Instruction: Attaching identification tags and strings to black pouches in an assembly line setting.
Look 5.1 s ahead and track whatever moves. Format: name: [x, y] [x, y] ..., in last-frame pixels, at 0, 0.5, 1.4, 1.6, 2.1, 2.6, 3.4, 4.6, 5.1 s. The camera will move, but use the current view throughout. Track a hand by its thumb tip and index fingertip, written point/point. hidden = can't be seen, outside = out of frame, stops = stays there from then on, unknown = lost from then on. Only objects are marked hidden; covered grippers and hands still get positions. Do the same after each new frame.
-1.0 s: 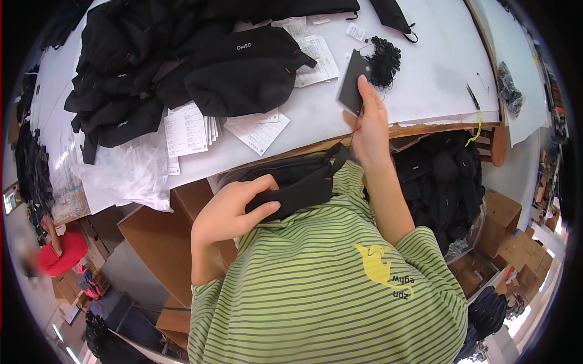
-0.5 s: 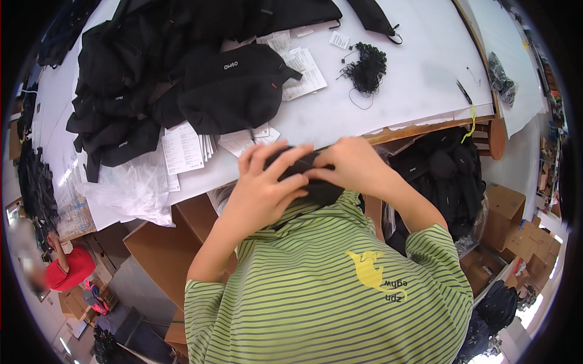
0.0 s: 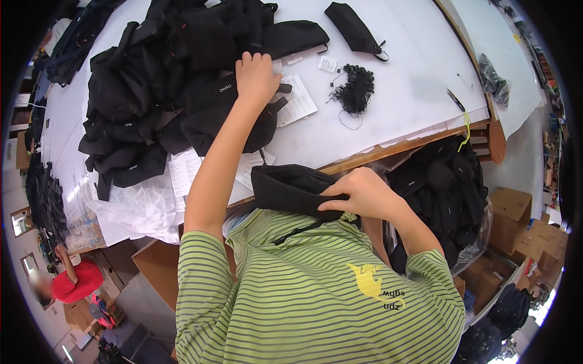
black zippered pouch: [293, 189] [295, 138] [223, 147] [236, 148] [266, 161] [251, 170] [228, 162] [231, 180] [223, 172]
left hand: [276, 71]/[268, 62] [289, 131]/[285, 113] [221, 141]/[227, 131] [238, 146]/[232, 129] [282, 159]/[279, 142] [256, 148]/[259, 134] [216, 131]/[233, 124] [258, 183]/[249, 172] [241, 171]/[237, 159]
right hand: [325, 210]/[326, 196] [331, 161]/[331, 149] [297, 155]/[297, 143] [304, 151]/[301, 138] [298, 123]/[301, 114] [280, 155]/[285, 147] [277, 211]/[276, 198] [265, 139]/[250, 113] [278, 140]/[277, 100]

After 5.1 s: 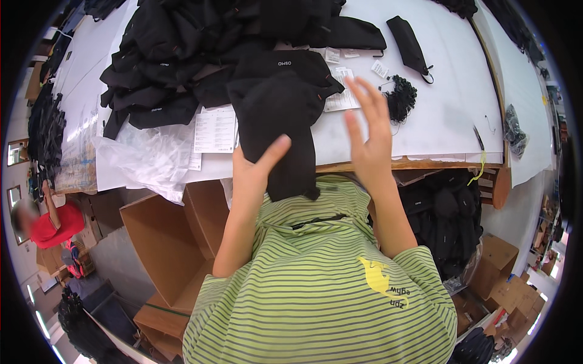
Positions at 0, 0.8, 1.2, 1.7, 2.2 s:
black zippered pouch: [281, 132] [368, 81] [421, 47] stops
black tag string: hidden hidden hidden [380, 103] [388, 84]
white printed tag: hidden [283, 146] [289, 147] [302, 138] [302, 135]
left hand: [288, 139]/[282, 127] [228, 120]/[234, 112] [285, 154]/[273, 132] [291, 160]/[290, 139] [305, 154]/[308, 142]
right hand: [337, 119]/[346, 83] [386, 112]/[381, 80] [417, 50]/[423, 43] [378, 105]/[380, 103] [396, 81]/[399, 81]

